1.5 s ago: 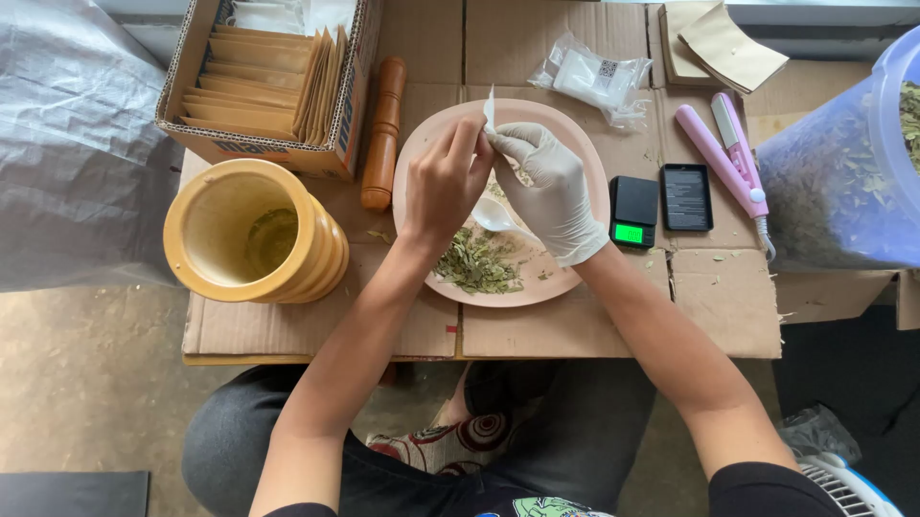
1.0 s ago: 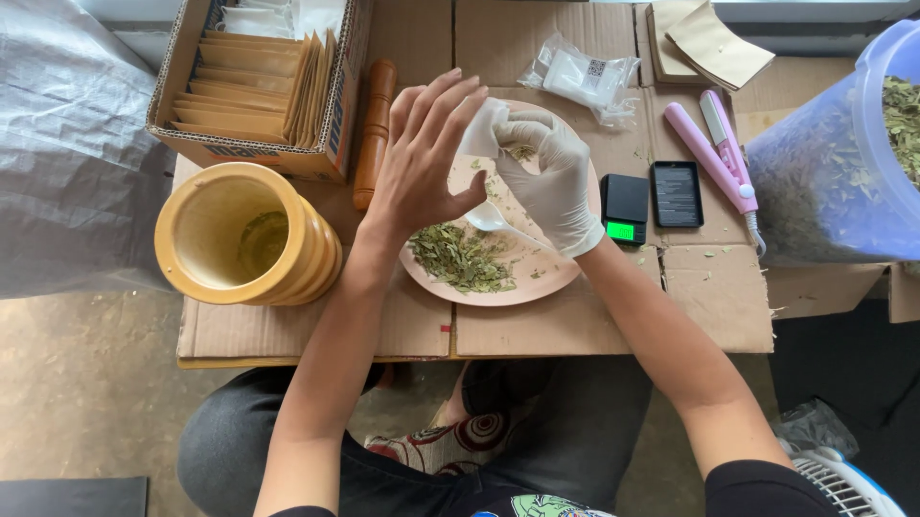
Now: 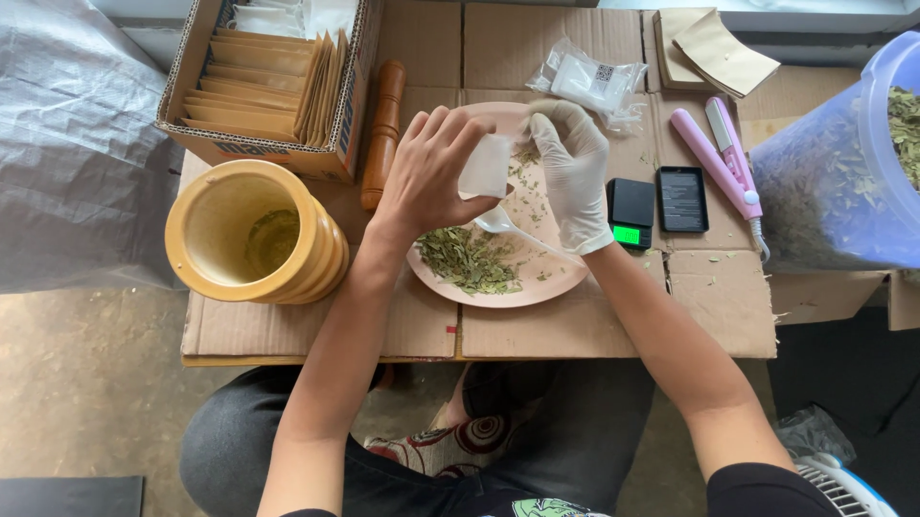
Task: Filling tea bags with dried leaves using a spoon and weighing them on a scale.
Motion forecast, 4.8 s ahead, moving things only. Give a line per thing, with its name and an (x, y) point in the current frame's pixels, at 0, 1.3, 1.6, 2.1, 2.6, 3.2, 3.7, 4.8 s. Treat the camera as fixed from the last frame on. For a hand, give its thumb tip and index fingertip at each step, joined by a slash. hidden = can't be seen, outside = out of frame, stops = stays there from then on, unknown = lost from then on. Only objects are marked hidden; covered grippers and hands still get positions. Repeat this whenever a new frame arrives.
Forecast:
white tea bag: (486, 165) (496, 141) (501, 139) (498, 106) (513, 104) (494, 114) (502, 108) (474, 120)
left hand: (498, 196)/(490, 132) (506, 166)/(497, 104) (510, 160)/(499, 104) (519, 160)/(494, 105) (501, 138)/(501, 128) (479, 149)/(480, 137) (492, 146)/(504, 132) (483, 132)/(488, 133)
right hand: (530, 117)/(525, 112) (501, 138)/(511, 127) (507, 121)/(506, 109) (506, 130)/(513, 122) (488, 143)/(499, 134) (504, 138)/(496, 144) (509, 137)/(507, 137) (492, 159)/(484, 144)

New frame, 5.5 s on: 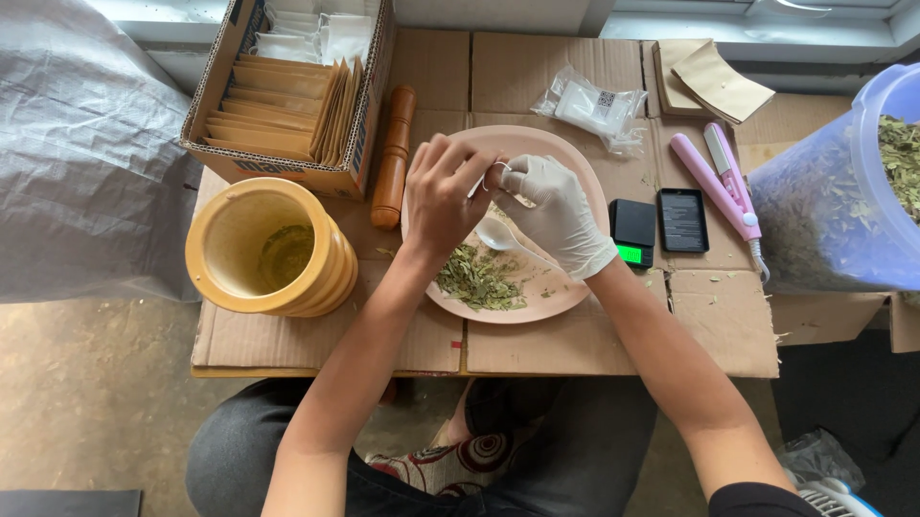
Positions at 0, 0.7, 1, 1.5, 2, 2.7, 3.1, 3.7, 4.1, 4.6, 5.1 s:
white tea bag: (483, 175) (506, 153) (515, 152) (512, 158) (513, 164) (499, 161) (497, 174) (486, 164) (464, 176) (442, 228) (438, 225)
white plastic spoon: (517, 247) (517, 247) (517, 247) (517, 247) (517, 247) (517, 247) (517, 247) (517, 247) (517, 247) (508, 240) (495, 282)
left hand: (501, 157)/(496, 161) (479, 141)/(483, 116) (494, 145)/(496, 131) (498, 178)/(514, 124) (501, 180)/(507, 140) (506, 192)/(498, 132) (510, 197)/(510, 143) (502, 178)/(500, 136) (490, 195)/(474, 143) (473, 237)/(447, 196) (469, 235)/(442, 196)
right hand: (489, 185)/(502, 192) (512, 152)/(510, 165) (510, 154)/(512, 174) (520, 143)/(501, 174) (516, 152)/(501, 173) (507, 167)/(508, 163) (500, 174)/(498, 176) (512, 156)/(503, 160) (514, 202)/(516, 188) (517, 249)/(536, 246) (508, 281)/(506, 283)

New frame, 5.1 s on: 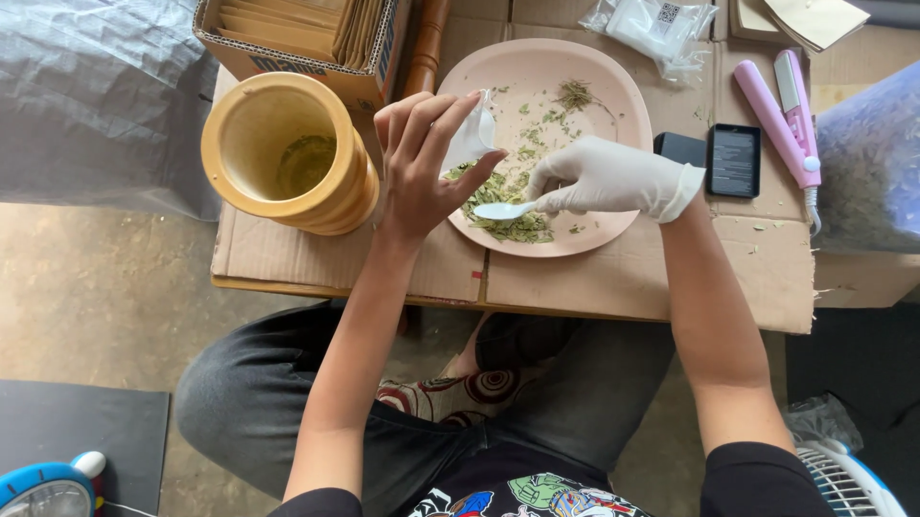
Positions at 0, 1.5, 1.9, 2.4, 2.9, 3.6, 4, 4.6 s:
white tea bag: (470, 135) (478, 128) (478, 130) (480, 128) (517, 125) (500, 143) (495, 144) (504, 147)
white plastic spoon: (523, 208) (534, 160) (538, 149) (541, 147) (562, 133) (570, 121) (566, 126) (559, 130)
left hand: (503, 148)/(477, 101) (506, 146)/(481, 91) (507, 148)/(480, 90) (513, 145)/(485, 87) (555, 141)/(530, 80) (530, 162)/(512, 100) (526, 164)/(500, 85) (523, 177)/(512, 98)
right hand: (537, 209)/(535, 211) (543, 158)/(540, 154) (539, 153)/(544, 145) (550, 149)/(549, 143) (572, 136)/(565, 131) (589, 124)/(582, 110) (583, 131)/(574, 110) (565, 130)/(564, 119)

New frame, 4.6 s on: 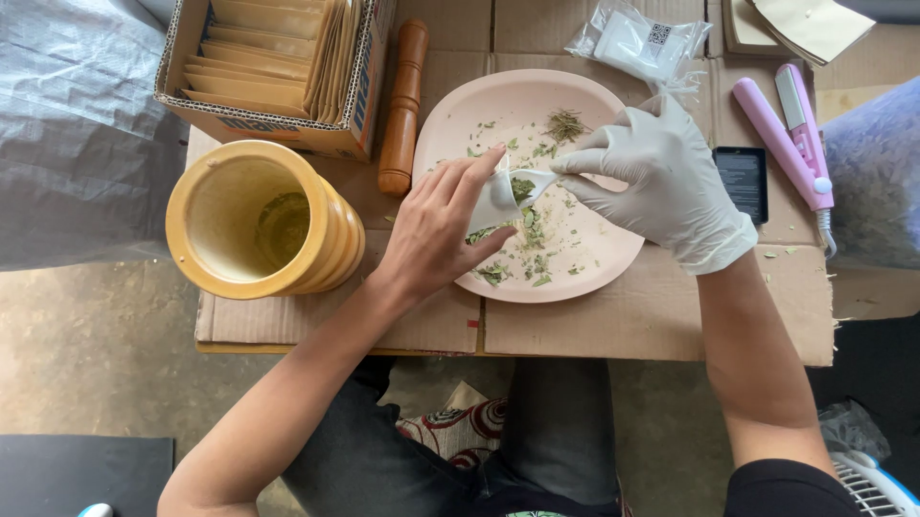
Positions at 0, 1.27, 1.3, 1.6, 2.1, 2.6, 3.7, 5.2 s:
white tea bag: (493, 198) (490, 208) (490, 208) (499, 209) (498, 213) (496, 213) (477, 191) (472, 200)
white plastic spoon: (551, 177) (550, 173) (550, 173) (556, 179) (557, 187) (556, 185) (567, 145) (561, 147)
left hand: (516, 227)/(498, 149) (509, 224)/(506, 154) (509, 223)/(507, 154) (512, 229)/(514, 162) (511, 236)/(515, 164) (517, 230)/(510, 160) (488, 215)/(469, 148) (502, 229)/(476, 131)
right hand: (557, 176)/(556, 165) (553, 171)/(563, 136) (551, 170)/(561, 140) (557, 167)/(569, 145) (567, 168)/(574, 145) (571, 162)/(574, 139) (609, 88)/(595, 84) (602, 88)/(592, 114)

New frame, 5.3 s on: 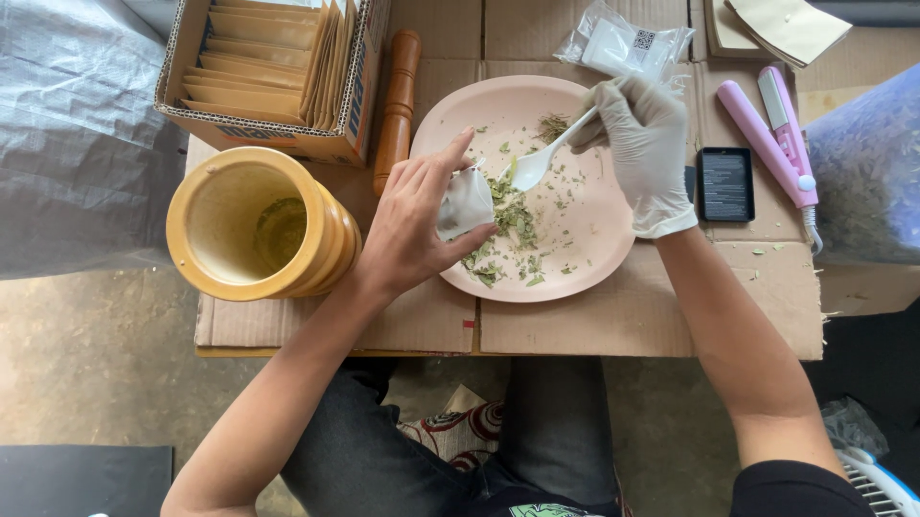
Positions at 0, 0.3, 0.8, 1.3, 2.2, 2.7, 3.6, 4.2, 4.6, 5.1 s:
white tea bag: (464, 201) (468, 198) (469, 199) (473, 200) (476, 199) (467, 189) (445, 185) (447, 181) stops
white plastic spoon: (553, 145) (554, 145) (551, 142) (538, 159) (541, 172) (564, 155) (530, 153) (518, 176) (519, 174) (525, 172)
left hand: (495, 229)/(468, 134) (500, 218)/(465, 130) (501, 221)/(462, 126) (501, 219)/(464, 122) (501, 214)/(467, 124) (492, 208)/(449, 120) (473, 197)/(451, 155) (474, 199)/(449, 143) (474, 204)/(452, 150) (475, 203)/(457, 151)
right hand: (597, 83)/(585, 107) (612, 80)/(593, 103) (606, 88)/(589, 110) (566, 118)/(568, 133) (574, 139)/(567, 147) (646, 127)/(609, 129) (561, 108)/(547, 115) (542, 127)/(536, 138) (540, 128)/(536, 140) (548, 123)/(542, 137)

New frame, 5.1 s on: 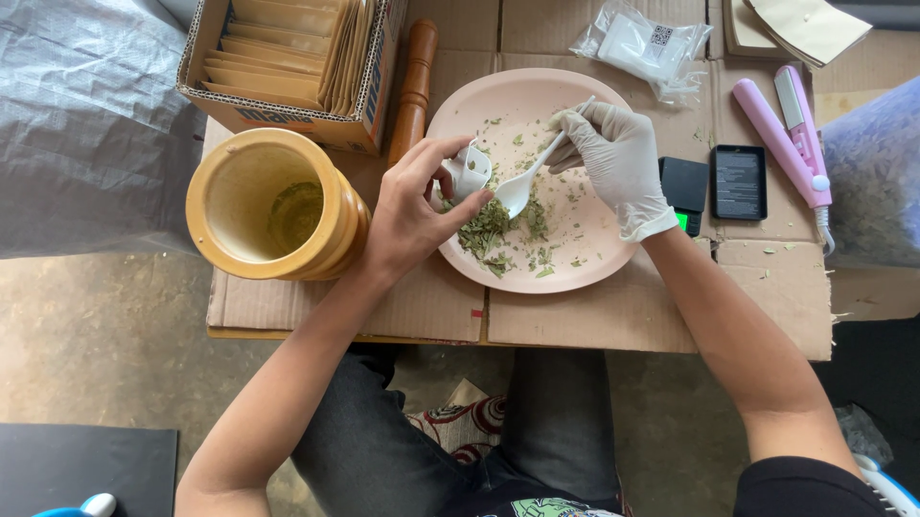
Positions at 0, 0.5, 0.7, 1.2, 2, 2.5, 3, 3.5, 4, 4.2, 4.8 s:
white tea bag: (467, 171) (468, 171) (469, 171) (471, 173) (483, 185) (484, 183) (491, 195) (496, 214) (495, 196) (497, 198) (493, 191)
white plastic spoon: (538, 164) (540, 163) (542, 164) (557, 145) (559, 137) (557, 136) (551, 141) (545, 174) (538, 141) (523, 141) (572, 126)
left hand: (488, 192)/(473, 140) (486, 192)/(473, 138) (486, 194)/(473, 137) (494, 197)/(476, 143) (506, 206)/(490, 144) (505, 205)/(472, 124) (476, 177)/(477, 133) (485, 188)/(492, 145) (517, 233)/(500, 145) (513, 230)/(502, 148) (506, 231)/(504, 162)
right hand: (563, 116)/(556, 130) (566, 110)/(557, 124) (567, 111)/(558, 125) (596, 91)/(583, 99) (623, 85)/(599, 93) (616, 90)/(595, 100) (608, 94)/(590, 100) (567, 130)/(569, 133) (549, 92)/(543, 95) (524, 85)/(519, 87) (654, 16)/(622, 71)

